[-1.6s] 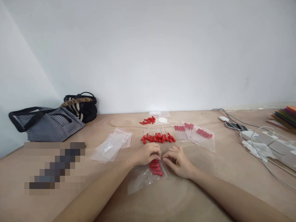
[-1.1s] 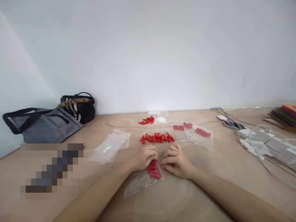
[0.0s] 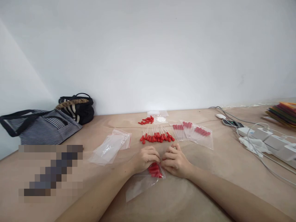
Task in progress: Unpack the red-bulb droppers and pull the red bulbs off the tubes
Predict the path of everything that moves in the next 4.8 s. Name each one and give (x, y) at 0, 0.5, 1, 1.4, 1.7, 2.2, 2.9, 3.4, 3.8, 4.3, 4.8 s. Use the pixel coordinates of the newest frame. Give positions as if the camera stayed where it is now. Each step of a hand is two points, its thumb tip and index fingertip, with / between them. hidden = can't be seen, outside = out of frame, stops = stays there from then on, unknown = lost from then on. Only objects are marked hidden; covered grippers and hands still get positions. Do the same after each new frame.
clear zip bag: (146, 179) (147, 176) (149, 170) (150, 169) (148, 170) (148, 169) stops
bunch of red-bulb droppers: hidden hidden hidden hidden hidden hidden (155, 164) (158, 165) (170, 151) (190, 128) (174, 134)
left hand: (157, 158)/(160, 166) (157, 158)/(161, 163) (151, 176)/(155, 155) (150, 173)/(154, 156) (151, 171)/(155, 157) (150, 170)/(155, 158) (150, 170)/(155, 158) (149, 169)/(154, 159) stops
right hand: (161, 163)/(161, 167) (164, 159)/(163, 165) (163, 161)/(158, 164) (161, 174)/(159, 165) (164, 174)/(162, 166) (163, 174)/(156, 161) (165, 168)/(160, 164) (159, 170)/(158, 168) (172, 153)/(169, 149) (190, 129)/(191, 129) (173, 135)/(171, 135)

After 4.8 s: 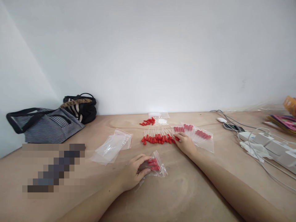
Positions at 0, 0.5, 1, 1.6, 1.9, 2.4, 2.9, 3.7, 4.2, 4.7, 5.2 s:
bunch of red-bulb droppers: hidden hidden hidden hidden (152, 168) (151, 167) (154, 166) (162, 163) (176, 137) (141, 135) (136, 140)
left hand: (148, 169)/(153, 160) (149, 169)/(153, 159) (149, 168)/(153, 158) (149, 171)/(152, 158) (149, 170)/(152, 158) (149, 171)/(152, 158) (150, 173)/(153, 159) (150, 173)/(153, 160) (144, 158)/(146, 152) (137, 138)/(137, 135) (141, 134)/(137, 128)
right hand: (174, 137)/(172, 137) (175, 138)/(173, 138) (156, 174)/(152, 162) (159, 176)/(154, 164) (158, 176)/(151, 165) (158, 173)/(156, 167) (159, 171)/(155, 167) (165, 171)/(157, 166) (182, 143)/(178, 139) (144, 139)/(142, 133) (149, 146)/(147, 143)

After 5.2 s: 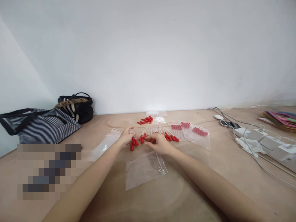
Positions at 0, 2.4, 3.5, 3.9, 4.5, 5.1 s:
clear zip bag: (145, 170) (145, 170) (219, 145) (201, 135) (204, 138) (204, 138)
clear zip bag: (199, 136) (198, 129) (144, 168) (146, 165) (146, 173) (143, 176)
left hand: (138, 133)/(135, 127) (132, 150)/(133, 141) (144, 153)/(147, 151) (151, 162)/(152, 153) (153, 156)/(159, 153) (155, 155)/(155, 163)
right hand: (146, 144)/(144, 142) (207, 118)/(206, 119) (199, 143)/(204, 145) (189, 131)/(188, 130) (157, 161)/(163, 165) (163, 164)/(161, 166)

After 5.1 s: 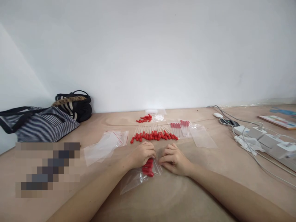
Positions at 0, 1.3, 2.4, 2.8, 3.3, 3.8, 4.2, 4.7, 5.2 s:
clear zip bag: (141, 175) (146, 168) (147, 166) (147, 164) (147, 165) (150, 164) stops
bunch of red-bulb droppers: hidden hidden hidden hidden (152, 161) (161, 158) (174, 158) (175, 130) (173, 132)
left hand: (153, 154)/(154, 161) (150, 178)/(153, 152) (152, 171)/(155, 153) (152, 171)/(155, 153) (153, 172)/(156, 154) (151, 171)/(154, 155) stops
right hand: (161, 162)/(159, 164) (165, 163)/(160, 164) (159, 168)/(157, 159) (161, 165)/(161, 160) (160, 169)/(158, 161) (175, 161)/(172, 158) (178, 163)/(176, 161) (175, 131)/(175, 134) (170, 131)/(173, 130)

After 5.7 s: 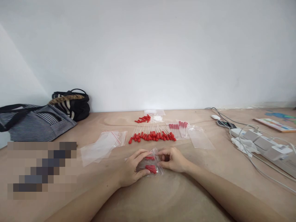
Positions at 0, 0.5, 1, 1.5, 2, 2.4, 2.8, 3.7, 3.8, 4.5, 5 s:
bunch of red-bulb droppers: hidden (148, 164) (148, 162) (151, 162) (157, 160) (155, 164) (161, 162) (171, 152) (170, 152) (170, 131) (166, 133)
right hand: (157, 166)/(154, 159) (158, 172)/(155, 163) (156, 169)/(156, 160) (155, 168)/(153, 160) (162, 165)/(161, 163) (161, 169)/(160, 164) (165, 165)/(163, 163) (176, 153)/(172, 148) (175, 152)/(172, 148) (171, 131)/(168, 130) (165, 135)/(166, 135)

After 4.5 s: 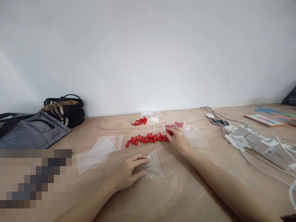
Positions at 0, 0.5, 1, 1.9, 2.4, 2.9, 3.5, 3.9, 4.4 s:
clear zip bag: (149, 166) (149, 167) (149, 166) (195, 140) stops
clear zip bag: (179, 126) (179, 126) (179, 126) (179, 126) (178, 128) (173, 117) (139, 168) (138, 176) (138, 179)
left hand: (145, 173)/(150, 162) (145, 173)/(149, 162) (144, 172)/(149, 161) (142, 165)/(146, 154) (142, 168)/(147, 159) (143, 168)/(147, 159) (144, 160)/(144, 149) (146, 153)/(150, 150) (151, 155)/(151, 162)
right hand: (167, 132)/(165, 131) (162, 137)/(163, 136) (157, 154)/(162, 154) (194, 126)/(192, 123) (173, 125)/(177, 125) (177, 115)/(175, 116) (153, 155)/(155, 155) (155, 163)/(155, 167) (159, 159)/(156, 162)

